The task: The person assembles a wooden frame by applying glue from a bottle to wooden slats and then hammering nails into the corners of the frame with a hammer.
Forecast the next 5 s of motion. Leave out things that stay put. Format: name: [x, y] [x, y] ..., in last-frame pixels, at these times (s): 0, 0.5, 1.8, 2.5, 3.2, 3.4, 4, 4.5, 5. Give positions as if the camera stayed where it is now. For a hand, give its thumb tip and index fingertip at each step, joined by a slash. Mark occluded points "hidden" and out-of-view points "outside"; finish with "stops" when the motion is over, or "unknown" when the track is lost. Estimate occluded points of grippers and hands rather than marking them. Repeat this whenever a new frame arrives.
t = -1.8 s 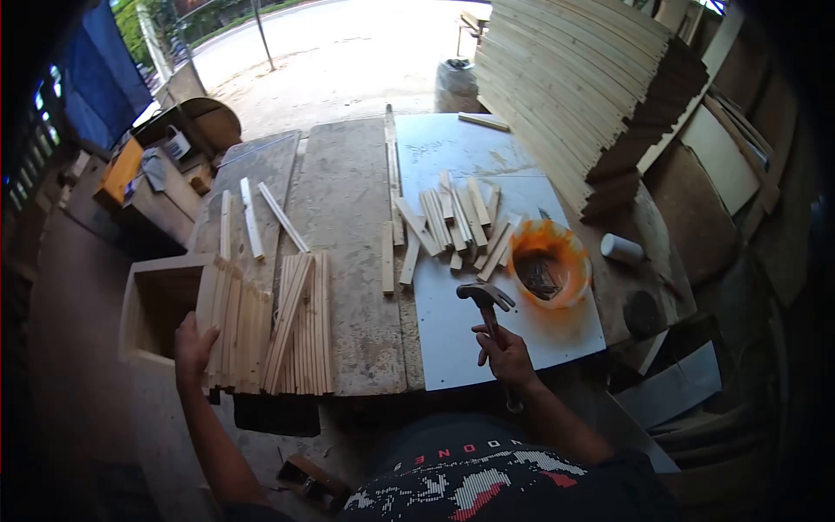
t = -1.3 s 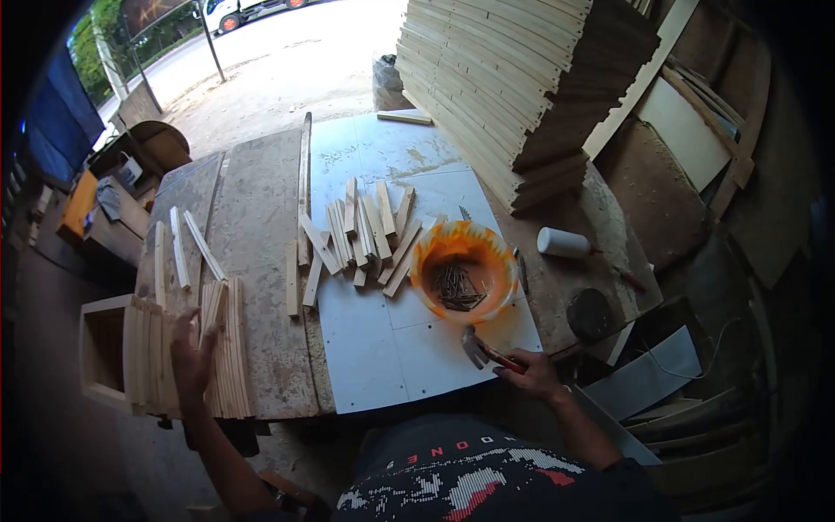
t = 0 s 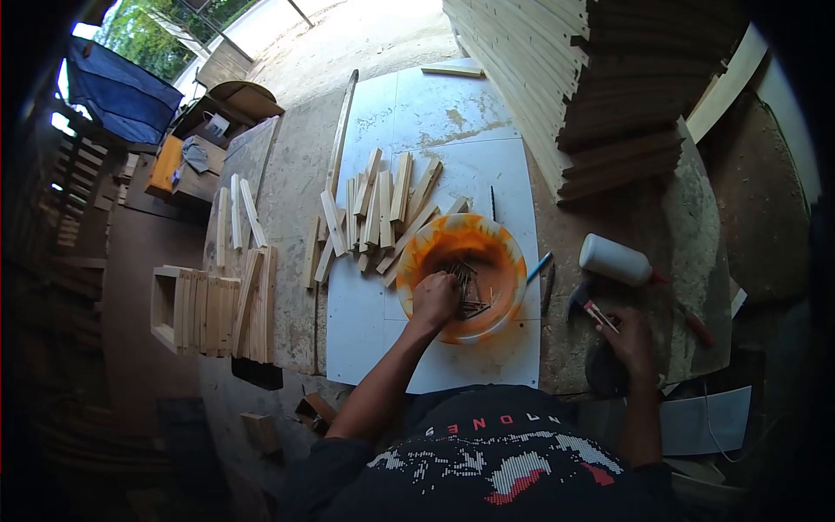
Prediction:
claw hammer with red handle: [595, 312] [601, 321] [635, 411] [685, 505] [634, 412] [694, 404] [725, 447] [729, 443] [648, 397]
thin steel nail: hidden [455, 279] [600, 384] [601, 386] [598, 382] [603, 383] [602, 382] [603, 382] [594, 377]
left hand: [455, 287]/[454, 289] [457, 285]/[455, 288] [599, 396]/[594, 403] [600, 399]/[596, 405] [597, 394]/[596, 401] [599, 397]/[598, 401] [600, 396]/[596, 401] [600, 396]/[596, 402] [591, 389]/[588, 392]
right hand: [602, 331]/[610, 317] [604, 342]/[615, 337] [635, 431]/[637, 420] [661, 490]/[655, 475] [640, 436]/[644, 429] [680, 439]/[673, 432] [693, 475]/[681, 464] [701, 475]/[687, 458] [646, 418]/[646, 421]

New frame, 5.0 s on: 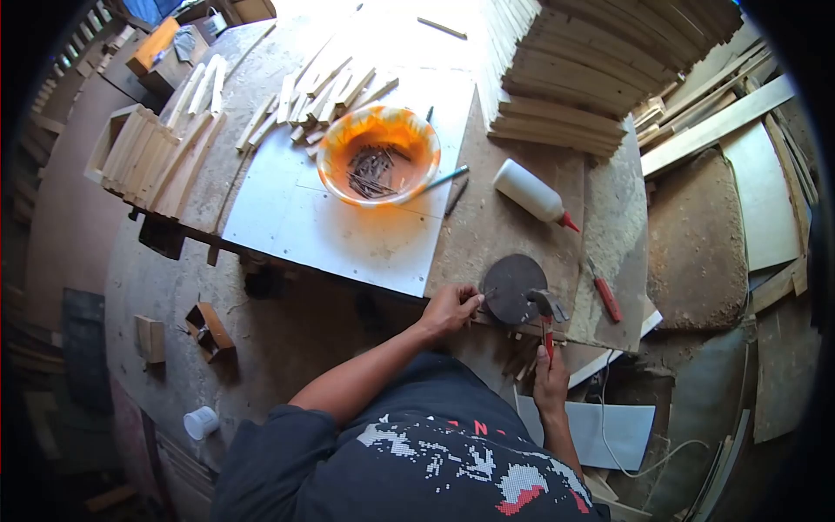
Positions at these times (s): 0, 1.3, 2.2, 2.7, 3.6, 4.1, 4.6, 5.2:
claw hammer with red handle: [547, 326] [528, 311] [531, 311] [542, 314] [526, 325] [527, 322] [533, 317] [550, 310]
thin steel nail: [488, 296] [438, 249] stops
long dark nail: hidden hidden [361, 140] [473, 296] [488, 300] stops
left hand: [483, 298]/[480, 305] [353, 158]/[355, 156] [371, 147]/[368, 134] [479, 295]/[475, 295] [481, 298]/[484, 313] [490, 306]/[487, 316] stops
right hand: [543, 347]/[542, 358] [523, 327]/[525, 329] [528, 329]/[528, 332] [537, 335]/[539, 335] [526, 352]/[530, 345] [528, 351]/[534, 346] [536, 345]/[540, 349] [546, 339]/[549, 341]

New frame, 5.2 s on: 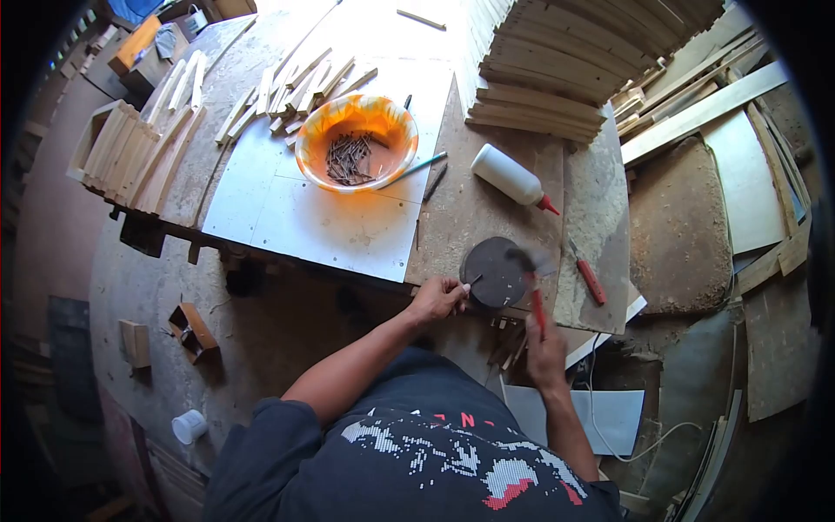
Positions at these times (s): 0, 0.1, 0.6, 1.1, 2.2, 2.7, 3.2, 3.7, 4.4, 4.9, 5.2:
claw hammer with red handle: [534, 290] [593, 267] [590, 266] [537, 299] [519, 286] [522, 283] [502, 310] [632, 440] [511, 308] [555, 310] [517, 307]
long dark nail: [475, 281] [475, 280] [475, 281] [474, 278] [408, 219] stops
steel nail: hidden hidden hidden hidden hidden [462, 255] [470, 289] [475, 282] stops
left hand: [470, 284]/[465, 299] [470, 287]/[466, 302] [470, 287]/[466, 301] [468, 283]/[463, 299] [348, 130]/[349, 130] [451, 265]/[452, 263] [466, 289]/[464, 297] stops
right hand: [531, 319]/[534, 322] [575, 320]/[562, 323] [577, 315]/[565, 315] [530, 327]/[530, 335] [512, 304]/[518, 306] [514, 304]/[516, 305] [507, 337]/[513, 344] [582, 439]/[590, 391] [512, 335]/[518, 345] [536, 342]/[542, 340] [513, 335]/[520, 336]

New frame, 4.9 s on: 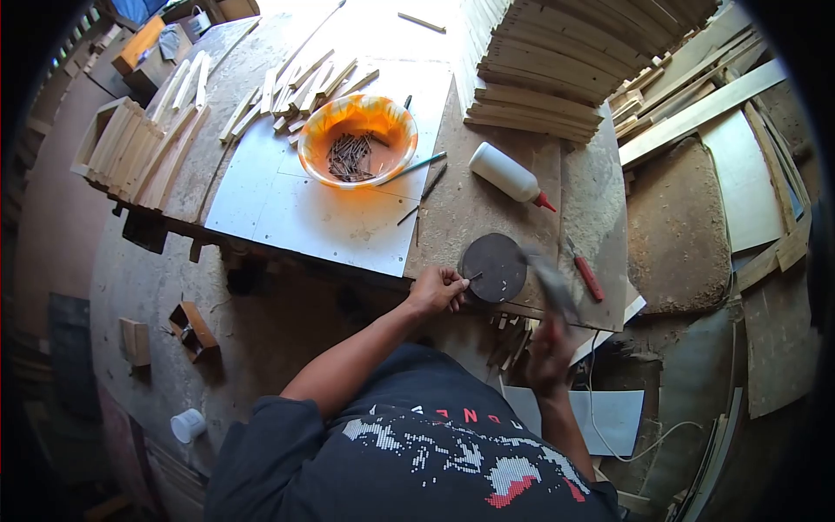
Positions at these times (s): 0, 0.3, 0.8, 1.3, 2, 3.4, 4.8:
claw hammer with red handle: [551, 300] [514, 300] [528, 300] [525, 298] [520, 298] [538, 293] [532, 302]
steel nail: [475, 277] [475, 279] [471, 276] [476, 277] [473, 280] [481, 273] [498, 274]
left hand: [467, 282]/[463, 290] [468, 282]/[463, 290] [466, 275]/[467, 283] [468, 272]/[477, 278] [468, 271]/[462, 256] [466, 268]/[460, 270] [488, 283]/[484, 273]
right hand: [533, 332]/[539, 331] [510, 327]/[517, 328] [520, 327]/[522, 332] [517, 329]/[516, 335] [514, 328]/[514, 337] [528, 323]/[530, 324] [527, 335]/[521, 343]

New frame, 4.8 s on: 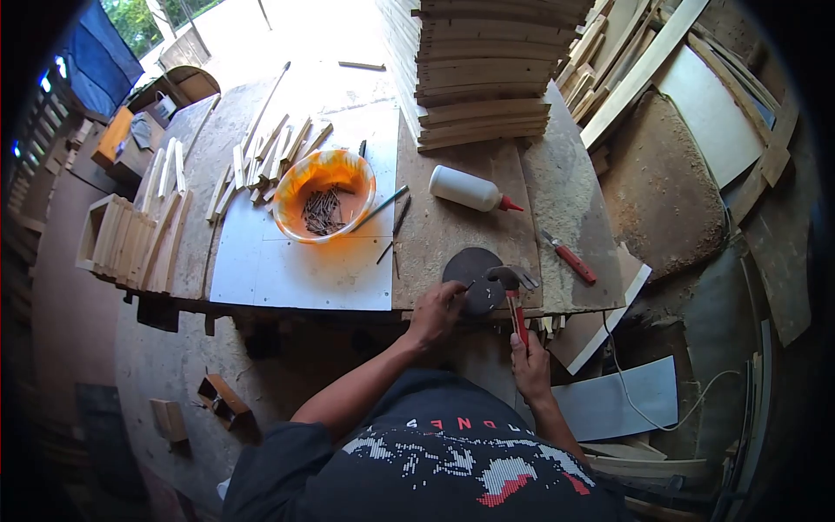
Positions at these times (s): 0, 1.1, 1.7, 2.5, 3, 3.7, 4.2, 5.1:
claw hammer with red handle: [514, 303] [511, 306] [511, 308] [559, 289] [509, 300] [499, 298] [499, 307] [489, 312]
long dark nail: [385, 253] [385, 253] [385, 253] [385, 253] [384, 254] [431, 285] [463, 295] [462, 297]
steel nail: [468, 286] [463, 305] [464, 305] [464, 303] [398, 262] stops
left hand: [466, 296]/[461, 288] [460, 308]/[456, 318] [459, 309]/[456, 319] [461, 309]/[457, 318] [385, 253]/[379, 252] [428, 281]/[426, 281] [452, 303]/[444, 301] [453, 304]/[443, 299]
right hand: [516, 335]/[515, 344] [514, 336]/[521, 340] [512, 336]/[516, 340] [543, 328]/[543, 322] [504, 336]/[507, 342] [498, 330]/[502, 340] [502, 337]/[508, 342] [500, 337]/[510, 339]

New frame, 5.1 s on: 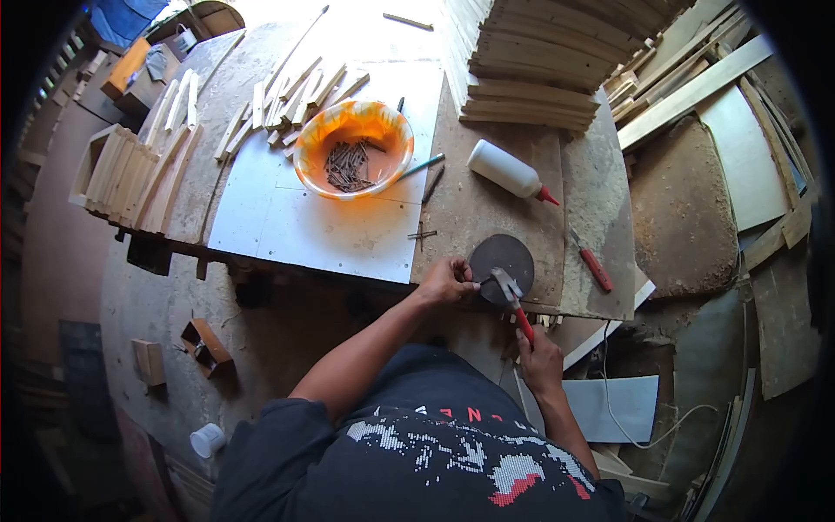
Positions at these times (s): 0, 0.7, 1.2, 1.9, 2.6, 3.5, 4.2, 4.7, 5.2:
claw hammer with red handle: [514, 304] [521, 289] [522, 292] [522, 292] [525, 286] [527, 288] [524, 300] [516, 307] [525, 303]
long dark nail: [484, 282] [411, 227] stops
steel nail: hidden hidden [356, 169] [358, 125] [445, 219] [488, 271] [487, 275] stops
left hand: [477, 288]/[467, 282] [382, 185]/[373, 185] [355, 166]/[344, 164] [351, 122]/[358, 121] [457, 219]/[458, 219] [476, 267]/[462, 278] [476, 276]/[464, 281] [479, 275]/[468, 284] [480, 278]/[466, 292]
right hand: [521, 333]/[529, 336] [518, 316]/[520, 326] [514, 315]/[518, 325] [519, 315]/[522, 324] [524, 313]/[525, 318] [528, 315]/[530, 325] [526, 330]/[532, 338] [519, 337]/[527, 346] [525, 333]/[530, 340]

